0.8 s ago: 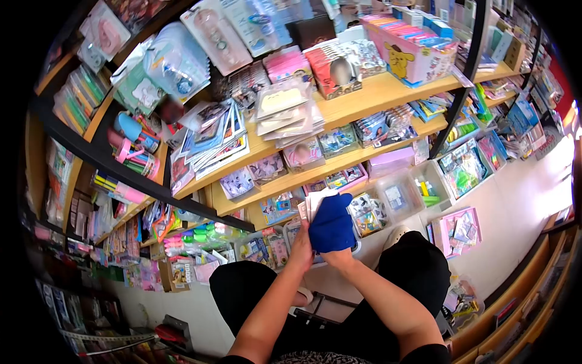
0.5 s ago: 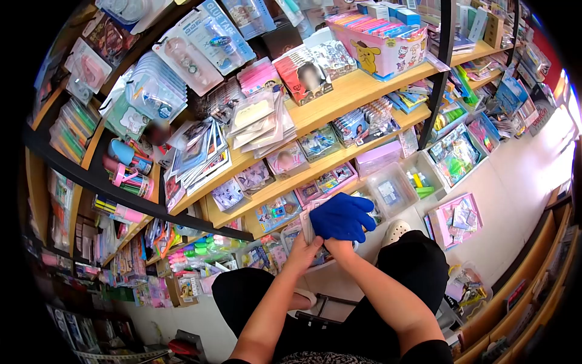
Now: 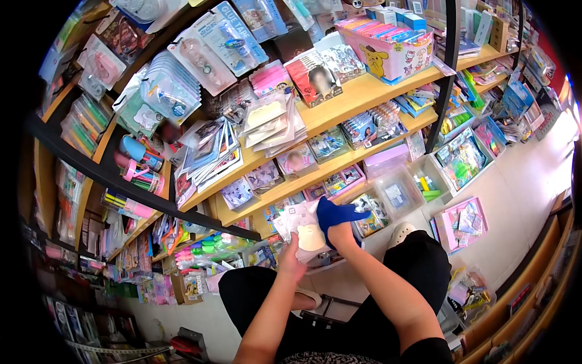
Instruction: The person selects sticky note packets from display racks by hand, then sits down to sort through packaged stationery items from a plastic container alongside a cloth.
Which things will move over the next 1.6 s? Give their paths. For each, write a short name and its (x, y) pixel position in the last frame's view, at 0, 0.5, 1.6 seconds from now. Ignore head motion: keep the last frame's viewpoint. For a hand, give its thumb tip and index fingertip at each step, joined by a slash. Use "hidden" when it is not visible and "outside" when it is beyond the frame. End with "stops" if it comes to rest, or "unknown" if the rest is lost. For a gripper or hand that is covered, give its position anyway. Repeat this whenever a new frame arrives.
blue cloth: (335, 216) (309, 235) (299, 279)
bunch of sticky note packets: (301, 228) (276, 245) (281, 271)
left hand: (293, 234)/(300, 229) (269, 249)/(272, 240) (271, 271)/(282, 266)
right hand: (325, 217)/(322, 212) (305, 236)/(302, 233) (287, 262)/(273, 262)

